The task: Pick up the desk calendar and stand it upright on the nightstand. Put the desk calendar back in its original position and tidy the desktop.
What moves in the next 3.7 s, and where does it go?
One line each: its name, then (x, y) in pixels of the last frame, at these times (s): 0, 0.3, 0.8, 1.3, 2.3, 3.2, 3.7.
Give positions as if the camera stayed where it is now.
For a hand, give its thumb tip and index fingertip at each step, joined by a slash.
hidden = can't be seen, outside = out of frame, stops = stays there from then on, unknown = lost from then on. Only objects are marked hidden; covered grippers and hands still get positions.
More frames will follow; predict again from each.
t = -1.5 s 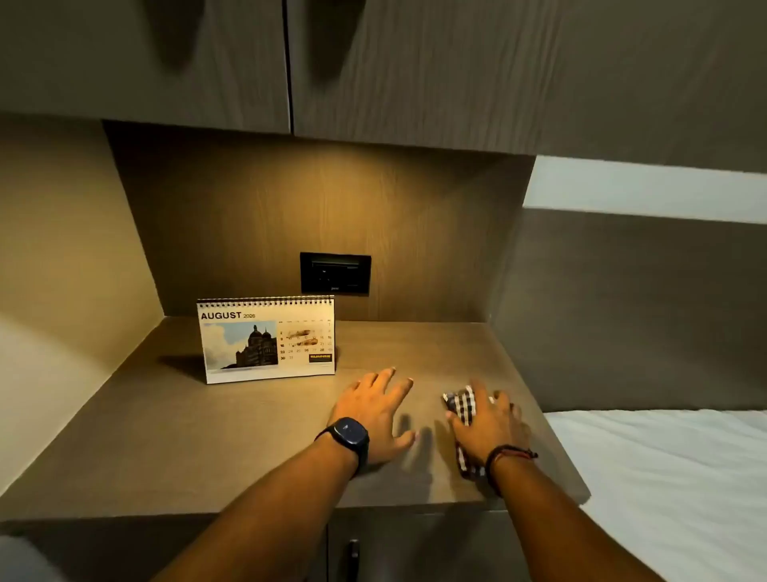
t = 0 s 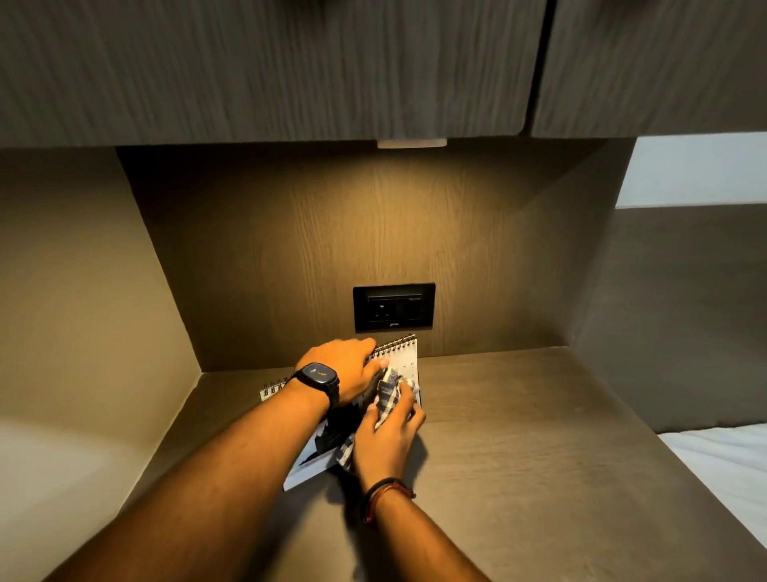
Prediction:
black and white checkered cloth: (378, 410) (378, 413) (368, 426) (388, 418) (377, 419) (383, 412) (458, 399)
left hand: (386, 357)/(366, 361) (388, 362)/(373, 341) (382, 355)/(374, 340) (379, 355)/(373, 340) (383, 357)/(374, 336) (383, 357)/(374, 336) (405, 371)/(384, 312)
right hand: (373, 409)/(400, 382) (375, 413)/(394, 385) (372, 431)/(383, 397) (389, 417)/(403, 390) (370, 426)/(385, 387) (378, 425)/(396, 384) (466, 423)/(459, 375)

